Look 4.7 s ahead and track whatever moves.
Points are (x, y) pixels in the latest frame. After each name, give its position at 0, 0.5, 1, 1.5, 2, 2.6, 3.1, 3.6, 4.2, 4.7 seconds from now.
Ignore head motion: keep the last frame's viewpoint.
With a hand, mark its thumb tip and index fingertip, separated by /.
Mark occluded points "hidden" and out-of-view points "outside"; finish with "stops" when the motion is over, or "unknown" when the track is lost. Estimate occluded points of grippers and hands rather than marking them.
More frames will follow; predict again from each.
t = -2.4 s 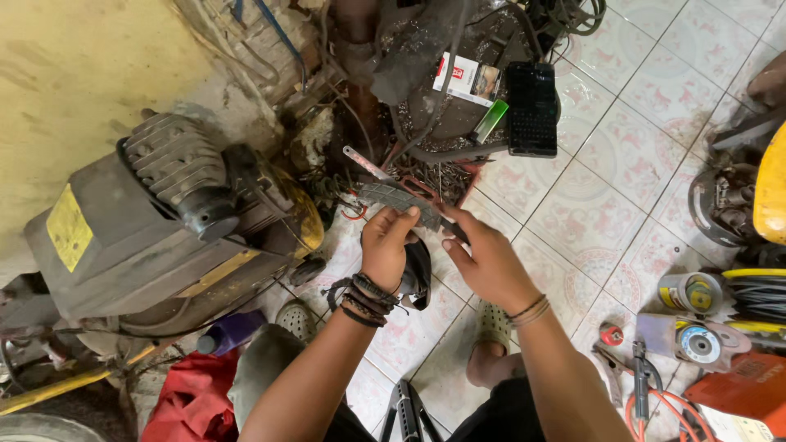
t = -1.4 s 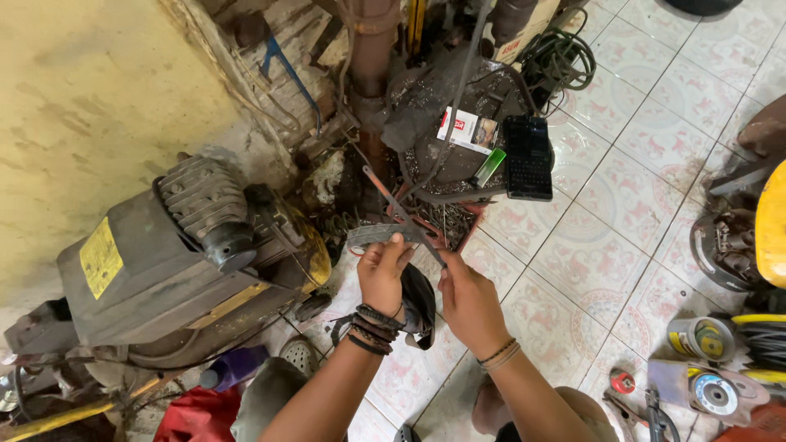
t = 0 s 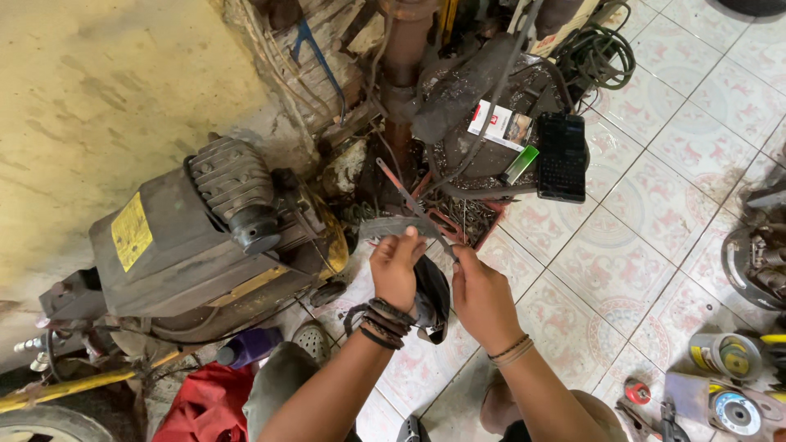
left hand: (414, 228)/(412, 250) (413, 230)/(412, 250) (408, 227)/(405, 249) (411, 229)/(408, 249) (419, 233)/(416, 253) (423, 241)/(419, 258) (418, 238)/(416, 250) (404, 228)/(400, 248) stops

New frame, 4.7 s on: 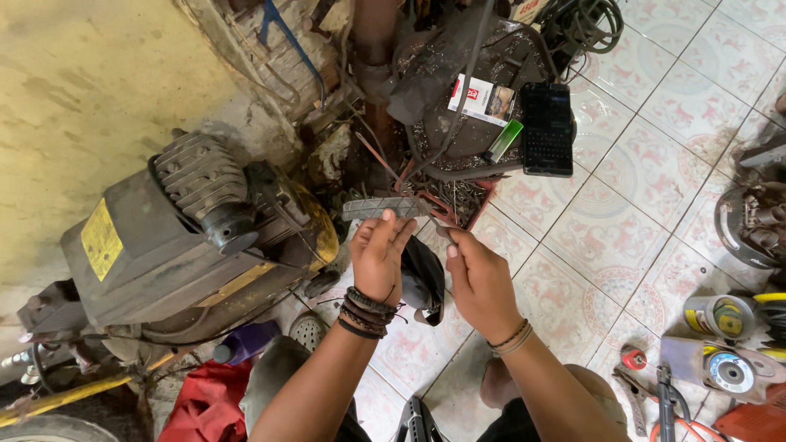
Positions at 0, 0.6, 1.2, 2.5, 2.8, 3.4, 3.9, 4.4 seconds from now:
grey curved brake shoe: (384, 207) (382, 207) (387, 214) (398, 220) (379, 211) (387, 219) (388, 219) (382, 212)
orange and grey hacksaw blade: (413, 195) (408, 201) (401, 185) (404, 179) (406, 199) (395, 182) stops
left hand: (390, 213)/(390, 233) (390, 212)/(389, 232) (402, 217)/(398, 239) (412, 224)/(410, 244) (393, 212)/(392, 236) (402, 222)/(398, 244) (404, 223)/(399, 246) (397, 217)/(394, 237)
right hand: (452, 244)/(438, 232) (450, 243)/(434, 266) (448, 242)/(434, 266) (451, 236)/(437, 264) (445, 245)/(435, 273) stops

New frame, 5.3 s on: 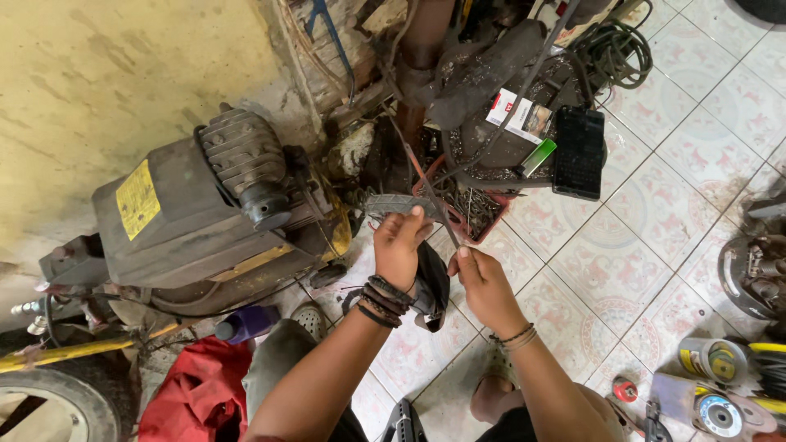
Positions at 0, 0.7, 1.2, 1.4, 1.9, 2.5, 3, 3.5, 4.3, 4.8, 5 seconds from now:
grey curved brake shoe: (403, 204) (416, 217) (413, 212) (413, 211) (413, 211) (400, 203) (399, 201) (398, 199) (423, 221) (422, 221) (403, 205)
orange and grey hacksaw blade: (426, 183) (438, 190) (435, 190) (436, 190) (437, 190) (429, 198) (429, 199) (428, 199) (437, 183) (437, 182) (431, 196)
left hand: (419, 210)/(417, 227) (430, 225)/(425, 240) (428, 221)/(422, 238) (427, 219)/(422, 235) (429, 219)/(424, 235) (413, 208)/(412, 225) (410, 206)/(408, 223) (406, 204)/(408, 226) (433, 224)/(429, 244) (437, 228)/(432, 244) (414, 210)/(412, 230)

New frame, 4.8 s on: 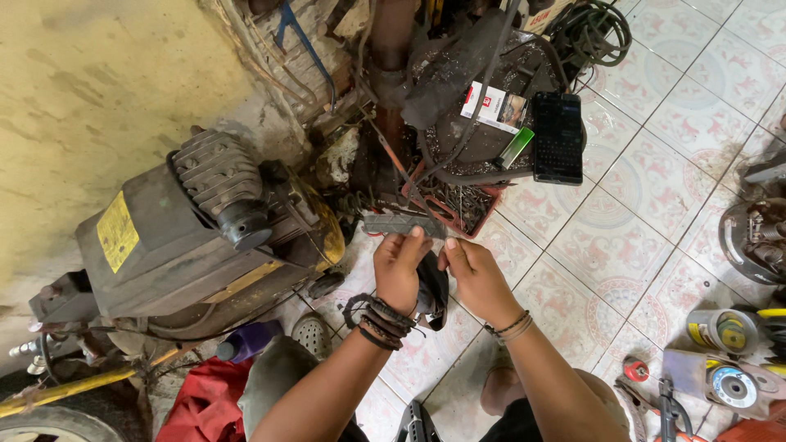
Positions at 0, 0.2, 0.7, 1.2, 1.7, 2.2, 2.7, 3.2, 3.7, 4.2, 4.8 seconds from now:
grey curved brake shoe: (403, 225) (381, 211) (379, 210) (391, 216) (401, 222) (399, 223) (404, 225) (402, 225) (407, 228) (351, 196) (402, 213)
orange and grey hacksaw blade: (411, 184) (407, 199) (405, 200) (410, 195) (411, 186) (411, 191) (413, 190) (411, 191) (414, 188) (409, 207) (422, 189)
left hand: (419, 229)/(416, 246) (393, 214)/(393, 234) (392, 215)/(392, 234) (408, 225)/(407, 240) (416, 230)/(415, 244) (414, 230)/(413, 245) (417, 232)/(415, 247) (417, 230)/(414, 247) (422, 235)/(417, 252) (353, 200)/(366, 217) (414, 221)/(407, 240)
right hand: (452, 234)/(440, 268) (446, 244)/(438, 277) (446, 244)/(438, 276) (447, 241)/(440, 271) (451, 237)/(442, 269) (449, 239)/(440, 271) (452, 239)/(444, 271) (452, 239)/(444, 271) (454, 236)/(445, 269) (457, 245)/(452, 276) (461, 243)/(448, 248)

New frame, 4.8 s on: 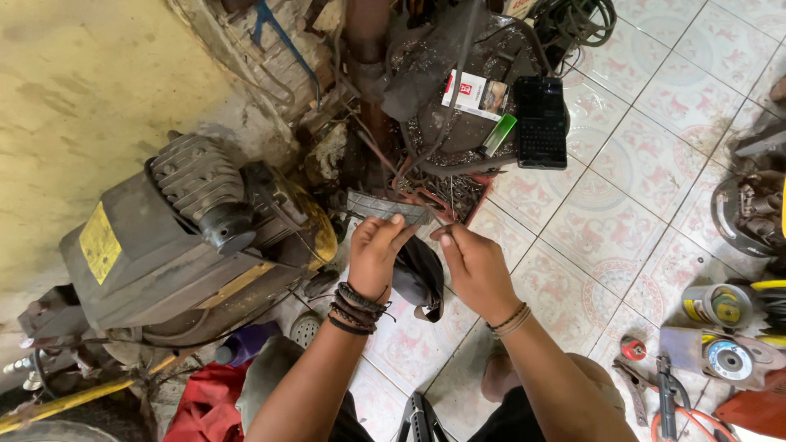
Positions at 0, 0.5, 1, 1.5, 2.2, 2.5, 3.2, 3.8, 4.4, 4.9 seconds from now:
grey curved brake shoe: (388, 209) (405, 216) (408, 212) (417, 207) stops
orange and grey hacksaw blade: (407, 184) (400, 207) (437, 222) (447, 214) (443, 216) stops
left hand: (401, 216)/(395, 236) (421, 233)/(422, 230) (420, 222)/(414, 234) (428, 215)/(424, 231) stops
right hand: (448, 236)/(436, 242) (451, 249)/(449, 260) (559, 168)/(561, 151) (567, 160)/(574, 125) (556, 170)/(559, 144) (559, 166)/(564, 137) (550, 155)/(570, 122) (546, 155)/(566, 123) (567, 158)/(589, 117) (563, 158)/(590, 116)

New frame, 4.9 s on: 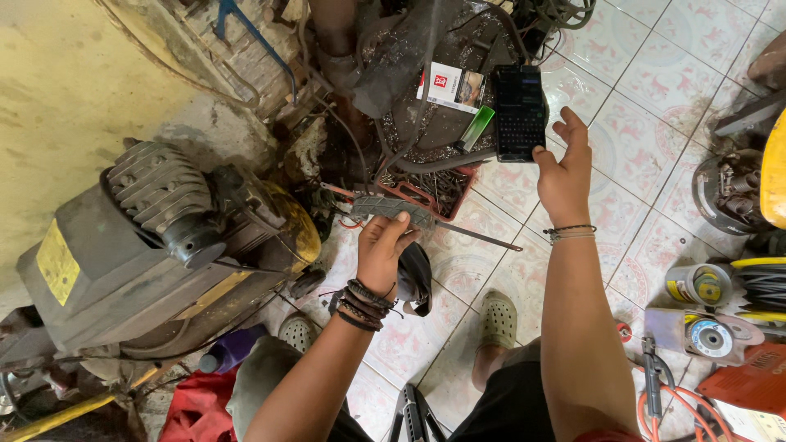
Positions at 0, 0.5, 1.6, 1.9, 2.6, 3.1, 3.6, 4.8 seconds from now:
grey curved brake shoe: (393, 210) (393, 209) (390, 208) (387, 206) (368, 203) (352, 197) (353, 202) (338, 198)
orange and grey hacksaw blade: (421, 217) (421, 217) (419, 214) (416, 214) (396, 180) (379, 194) stops
left hand: (405, 216)/(399, 233) (406, 216)/(400, 235) (403, 212)/(399, 230) (400, 212)/(395, 229) (373, 206)/(373, 224) (356, 202)/(360, 220) (361, 205)/(367, 229) (344, 203)/(353, 222)
right hand: (540, 149)/(566, 105) (545, 147)/(572, 105) (510, 129)/(526, 94) (548, 137)/(570, 96) (441, 223)/(429, 209) (426, 240)/(412, 219) (428, 246)/(412, 219) (432, 237)/(413, 214)

